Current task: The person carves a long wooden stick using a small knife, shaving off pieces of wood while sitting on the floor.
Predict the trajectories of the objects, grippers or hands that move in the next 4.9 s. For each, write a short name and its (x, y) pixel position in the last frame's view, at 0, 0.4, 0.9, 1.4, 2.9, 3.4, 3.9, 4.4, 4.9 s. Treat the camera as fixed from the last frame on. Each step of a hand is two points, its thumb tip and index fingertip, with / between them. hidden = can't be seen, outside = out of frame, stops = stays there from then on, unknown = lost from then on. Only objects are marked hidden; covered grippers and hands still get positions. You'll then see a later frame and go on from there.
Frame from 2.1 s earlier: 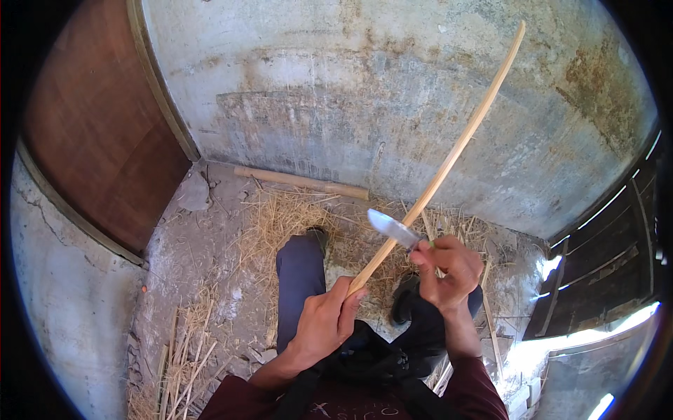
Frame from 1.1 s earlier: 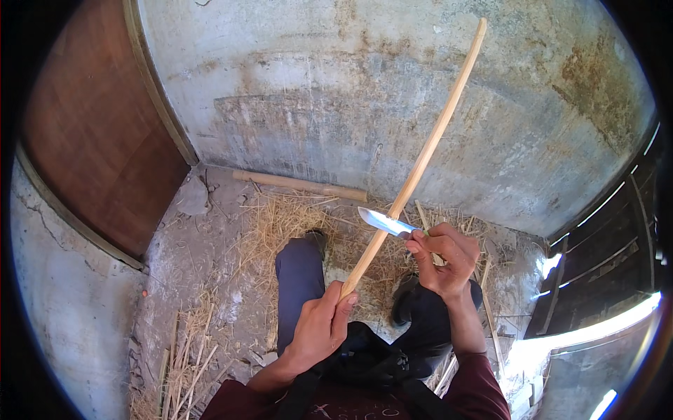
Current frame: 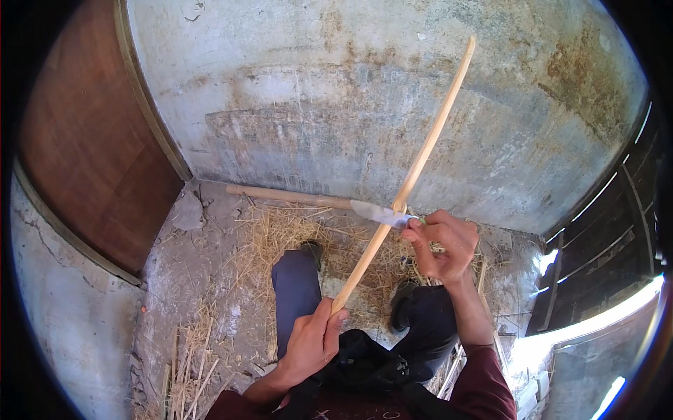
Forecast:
long wooden stick: (414, 173) (402, 182) (411, 187) (374, 194) (367, 225) (363, 226) (365, 226) (368, 223) (368, 239)
small knife with green handle: (402, 220) (426, 180) (413, 173) (489, 139) (412, 191) (395, 201) (380, 213) (384, 209) (415, 192)
left hand: (341, 313)/(339, 316) (332, 314)/(330, 318) (334, 321)/(329, 323) (322, 309)/(318, 315) (375, 212)/(383, 219) (373, 215)/(375, 227) (370, 222)/(375, 234) (369, 220)/(367, 240) (372, 231)/(367, 253)
right hand: (404, 229)/(421, 231) (429, 189)/(436, 194) (420, 180)/(430, 185) (486, 140)/(489, 146) (412, 196)/(422, 192) (394, 207)/(404, 199) (379, 219)/(386, 215) (383, 215)/(390, 213) (414, 198)/(423, 201)

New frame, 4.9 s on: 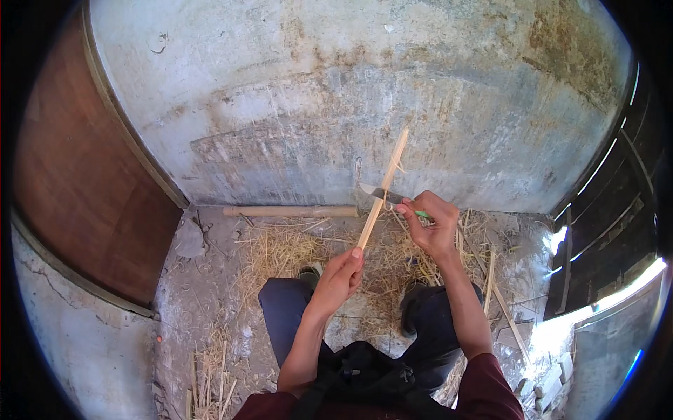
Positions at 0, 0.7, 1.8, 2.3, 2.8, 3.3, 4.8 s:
long wooden stick: (355, 256) (351, 273) (330, 291) (342, 294) (360, 279) (368, 278) (396, 160)
small knife with green handle: (400, 199) (412, 188) (438, 183) (419, 185) (430, 186) (449, 174) (356, 258)
left hand: (358, 248)/(357, 271) (354, 264)/(351, 287) (334, 286)/(332, 305) (349, 289)/(344, 305) (342, 333)/(337, 312) (324, 356)/(321, 341) (335, 285)/(343, 295)
right hand: (400, 206)/(410, 208) (411, 191)/(419, 195) (436, 185)/(445, 189) (408, 196)/(399, 186) (411, 189)/(407, 191) (434, 174)/(423, 173) (356, 269)/(365, 257)

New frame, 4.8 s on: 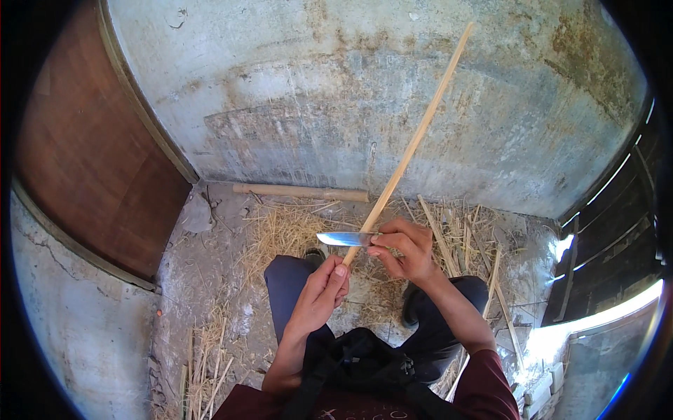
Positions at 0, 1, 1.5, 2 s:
long wooden stick: (414, 145) (417, 159) (404, 143) (392, 147)
small knife with green handle: (367, 239) (418, 190) (368, 238) (398, 205)
left hand: (343, 266)/(350, 277) (342, 282)/(338, 297) (337, 270)/(343, 290) (338, 274)/(337, 286)
right hand: (366, 251)/(376, 240) (413, 198)/(422, 200) (368, 247)/(381, 245) (392, 212)/(404, 216)

